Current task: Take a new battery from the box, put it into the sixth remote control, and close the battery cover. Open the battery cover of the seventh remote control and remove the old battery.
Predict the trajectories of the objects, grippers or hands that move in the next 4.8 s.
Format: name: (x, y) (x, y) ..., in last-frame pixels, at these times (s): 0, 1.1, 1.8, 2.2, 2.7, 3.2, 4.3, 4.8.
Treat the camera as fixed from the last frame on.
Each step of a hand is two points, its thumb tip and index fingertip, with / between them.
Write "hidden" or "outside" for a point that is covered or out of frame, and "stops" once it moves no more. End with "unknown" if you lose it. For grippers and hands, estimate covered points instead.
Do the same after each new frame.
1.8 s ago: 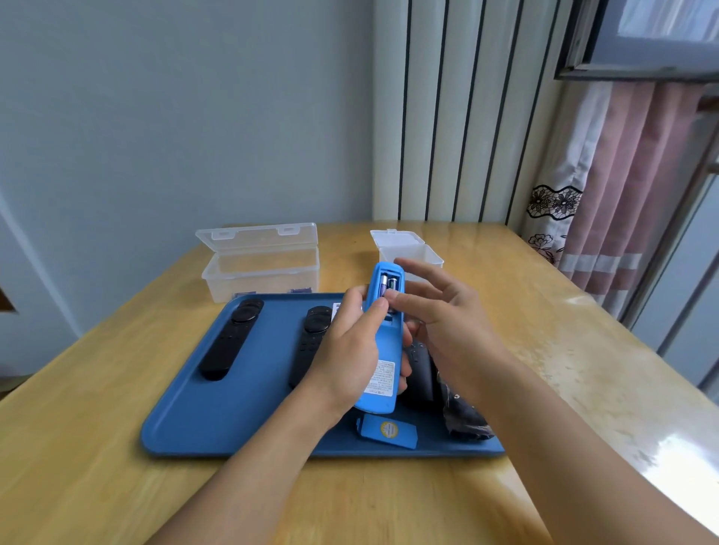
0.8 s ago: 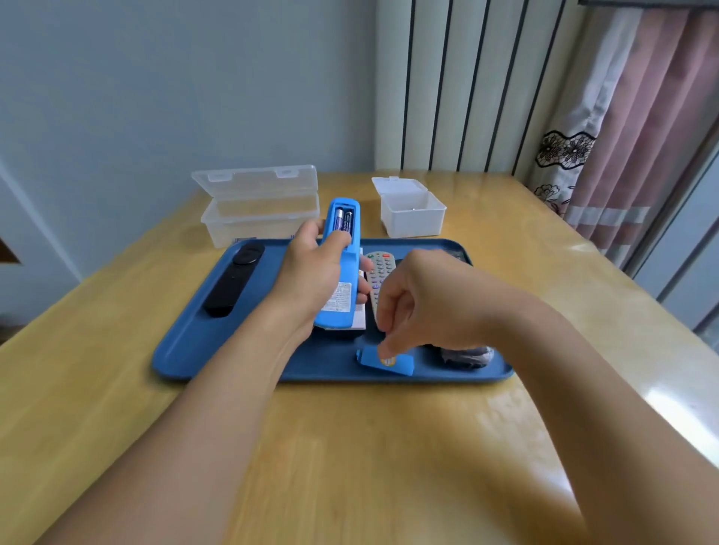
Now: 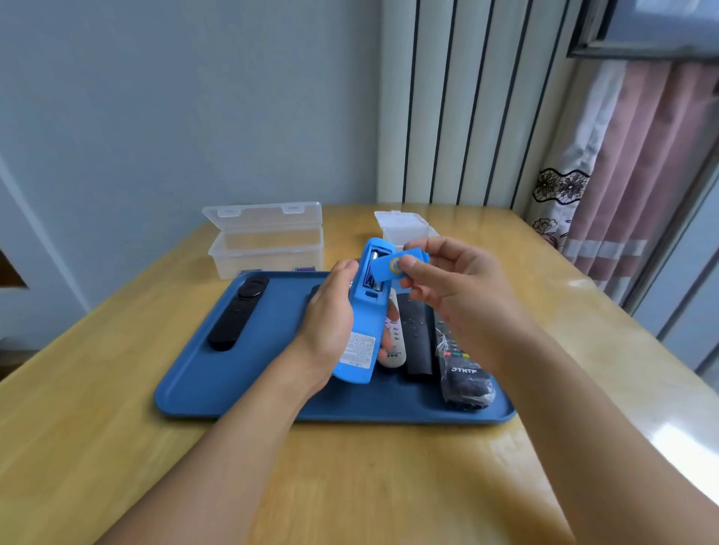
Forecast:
blue-backed remote with white face: (366, 311) (379, 304) (381, 309) (372, 307) (276, 298) (273, 318) stops
slim black remote: (238, 312) (238, 312) (238, 312) (238, 312) (239, 305) (229, 279) (376, 297) (395, 297)
black battery cover: hidden hidden hidden hidden hidden hidden (388, 266) (411, 276)
left hand: (355, 261)/(384, 287) (405, 279)/(388, 260) (386, 271)/(399, 271) (380, 273)/(393, 269) (259, 314)/(239, 308) (214, 276)/(230, 277) (386, 280)/(395, 290) (398, 298)/(409, 298)
right hand: (402, 262)/(403, 252) (394, 265)/(386, 276) (397, 257)/(405, 279) (388, 260)/(382, 264) (281, 319)/(279, 309) (269, 351)/(268, 335) (421, 256)/(426, 238) (413, 271)/(421, 253)

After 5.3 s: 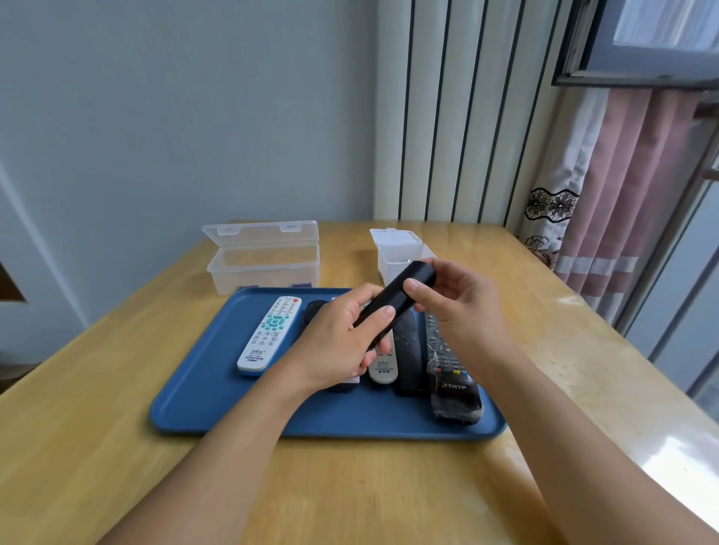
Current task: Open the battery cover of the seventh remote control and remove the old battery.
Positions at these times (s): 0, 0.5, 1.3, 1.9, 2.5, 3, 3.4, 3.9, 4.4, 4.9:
slim black remote: (384, 310) (385, 311) (368, 310) (386, 322) (394, 328) (392, 325) (394, 332) (390, 325) (378, 324) (383, 330)
black battery cover: (403, 290) (401, 290) (442, 322) (413, 366) stops
purple AAA battery: hidden hidden (371, 266) (399, 275) (408, 280) (404, 283) (409, 296) (403, 286) (391, 285) (396, 295)
purple AAA battery: hidden hidden (379, 268) (408, 277) (414, 285) (411, 287) hidden hidden hidden hidden
left hand: (390, 307)/(400, 305) (394, 310)/(400, 309) (372, 293)/(384, 292) (399, 285)/(413, 306) (406, 295)/(418, 316) (410, 308)/(414, 318) (414, 316)/(421, 322) (411, 308)/(412, 321) (398, 305)/(398, 318) (400, 310)/(396, 323)
right hand: (406, 286)/(411, 270) (405, 284)/(408, 267) (441, 339)/(441, 339) (419, 279)/(415, 280) (422, 277)/(413, 270) (425, 278)/(408, 274) (425, 277)/(413, 284) (415, 287)/(406, 276) (407, 277)/(395, 278) (407, 276)/(406, 289)

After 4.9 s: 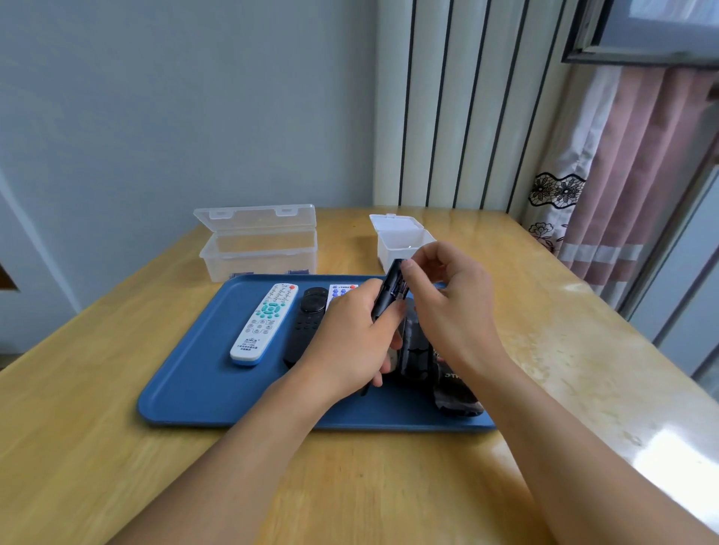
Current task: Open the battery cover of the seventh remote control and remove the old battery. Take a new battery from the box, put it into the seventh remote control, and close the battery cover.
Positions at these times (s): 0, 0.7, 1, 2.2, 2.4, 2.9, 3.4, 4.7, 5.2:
slim black remote: (384, 317) (374, 312) (371, 311) (372, 291) (372, 294) (363, 317) (334, 297) (157, 293) (180, 286)
purple AAA battery: hidden (392, 268) (397, 271) (388, 275) (383, 283) (411, 271) (435, 262) hidden hidden
left hand: (403, 296)/(398, 310) (373, 270)/(406, 290) (370, 276)/(392, 309) (374, 271)/(374, 313) (371, 271)/(376, 314) (361, 281)/(383, 301) (327, 268)/(353, 281) (175, 269)/(172, 278) (195, 265)/(200, 267)
right hand: (410, 260)/(409, 274) (440, 259)/(437, 260) (400, 285)/(413, 245) (385, 286)/(392, 271) (384, 296)/(387, 281) (397, 281)/(378, 280) (425, 253)/(412, 252) (259, 245)/(284, 269) (257, 254)/(270, 274)

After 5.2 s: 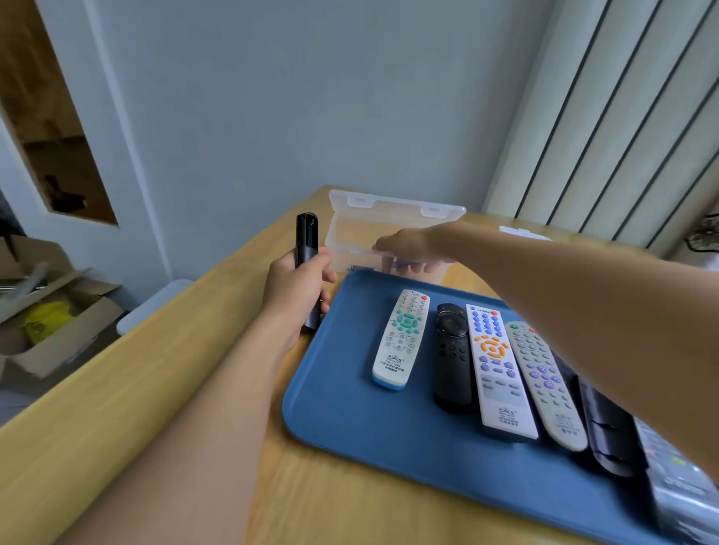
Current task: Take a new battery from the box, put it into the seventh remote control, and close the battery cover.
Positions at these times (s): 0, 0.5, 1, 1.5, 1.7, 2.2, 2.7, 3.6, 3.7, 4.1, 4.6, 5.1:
slim black remote: (308, 271) (309, 271) (303, 271) (515, 336) (597, 364) (610, 358) (601, 363) (605, 368) (612, 372) (639, 396) (640, 395) (646, 415)
purple AAA battery: hidden hidden hidden (604, 327) (653, 366) (659, 360) (645, 336) (643, 340) (649, 346) (691, 333) (684, 335) (666, 349)
purple AAA battery: hidden hidden hidden (620, 343) (637, 355) (680, 385) (696, 378) outside outside outside outside outside
left hand: (328, 252)/(331, 254) (328, 253)/(332, 253) (317, 243)/(321, 255) (557, 307)/(552, 314) (651, 352)/(644, 346) (668, 374)/(648, 344) (655, 353)/(656, 341) (669, 357)/(667, 362) (688, 359)/(668, 361) (678, 361)/(689, 345) (668, 354)/(685, 370) (675, 357)/(674, 390)
right hand: (380, 249)/(390, 273) (325, 251)/(359, 277) (341, 221)/(361, 252) (605, 325)/(579, 301) (658, 346)/(615, 332) (681, 340)/(658, 324) (704, 334)/(672, 311) (646, 362)/(639, 348) (658, 348)/(649, 348) outside outside/(712, 316) (674, 336)/(681, 319)

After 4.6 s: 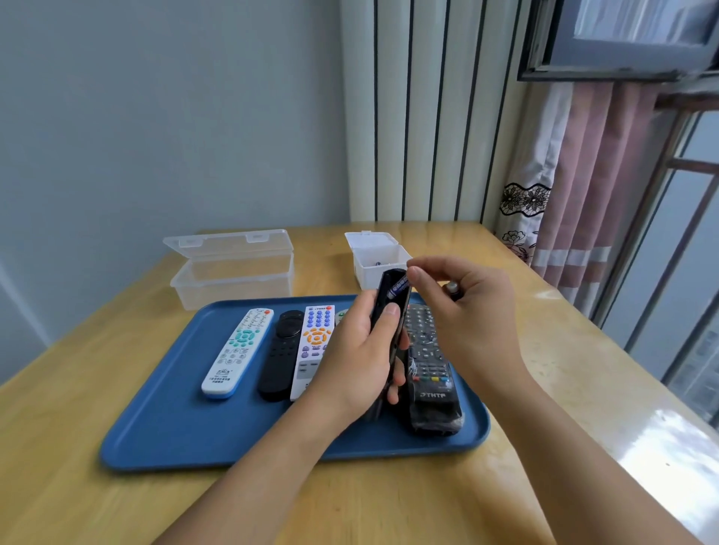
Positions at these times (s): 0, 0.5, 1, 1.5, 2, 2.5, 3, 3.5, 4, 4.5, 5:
slim black remote: (384, 339) (388, 353) (390, 351) (382, 350) (373, 334) (383, 339) (390, 345) (392, 339) (388, 343) (388, 348) (343, 332)
purple AAA battery: (397, 288) (390, 301) (399, 297) (387, 295) (365, 282) (386, 289) (399, 294) (391, 281) (393, 289) (391, 296) (346, 280)
purple AAA battery: (453, 290) (439, 305) (437, 309) (436, 313) (419, 299) (408, 315) (410, 313) (406, 307) (401, 306) (401, 298) (357, 281)
left hand: (396, 304)/(406, 312) (396, 305)/(402, 329) (401, 301)/(411, 323) (388, 301)/(399, 323) (416, 325)/(384, 303) (426, 324)/(403, 302) (422, 321)/(415, 307) (416, 318)/(414, 296) (413, 319)/(411, 305) (407, 312)/(406, 304) (354, 295)/(358, 293)
right hand: (414, 272)/(407, 270) (392, 290)/(393, 277) (398, 284)/(399, 308) (445, 271)/(406, 295) (408, 288)/(399, 280) (401, 303)/(392, 297) (396, 301)/(400, 313) (392, 289)/(394, 301) (393, 295)/(392, 303) (394, 285)/(403, 302) (400, 285)/(392, 296)

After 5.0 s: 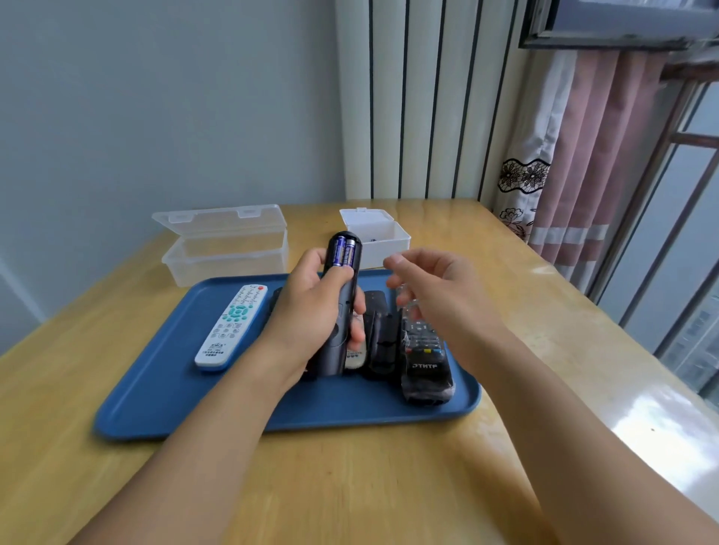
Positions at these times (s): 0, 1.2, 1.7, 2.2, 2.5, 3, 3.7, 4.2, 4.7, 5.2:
slim black remote: (336, 305) (351, 331) (365, 326) (365, 323) (374, 306) (380, 298) (365, 302) (273, 265) (173, 304) (203, 337)
black battery cover: (383, 343) (417, 263) (407, 269) (395, 281) (403, 268) (399, 272) (383, 278) hidden hidden hidden
purple AAA battery: (338, 253) (359, 283) hidden hidden hidden hidden hidden hidden hidden hidden
purple AAA battery: (349, 254) (369, 286) hidden hidden hidden hidden hidden hidden hidden hidden
left hand: (347, 268)/(350, 266) (359, 280)/(364, 299) (373, 287)/(415, 292) (376, 293)/(412, 300) (374, 283)/(411, 296) (367, 281)/(402, 289) (361, 280)/(386, 293) (290, 253)/(311, 272) (169, 293)/(154, 331) (186, 324)/(165, 345)
right hand: (393, 257)/(385, 269) (419, 234)/(395, 258) (405, 252)/(406, 234) (401, 264)/(386, 248) (410, 255)/(401, 237) (407, 261)/(406, 232) (393, 259)/(390, 240) (278, 306)/(270, 289) (255, 313)/(255, 322) (252, 309)/(254, 318)

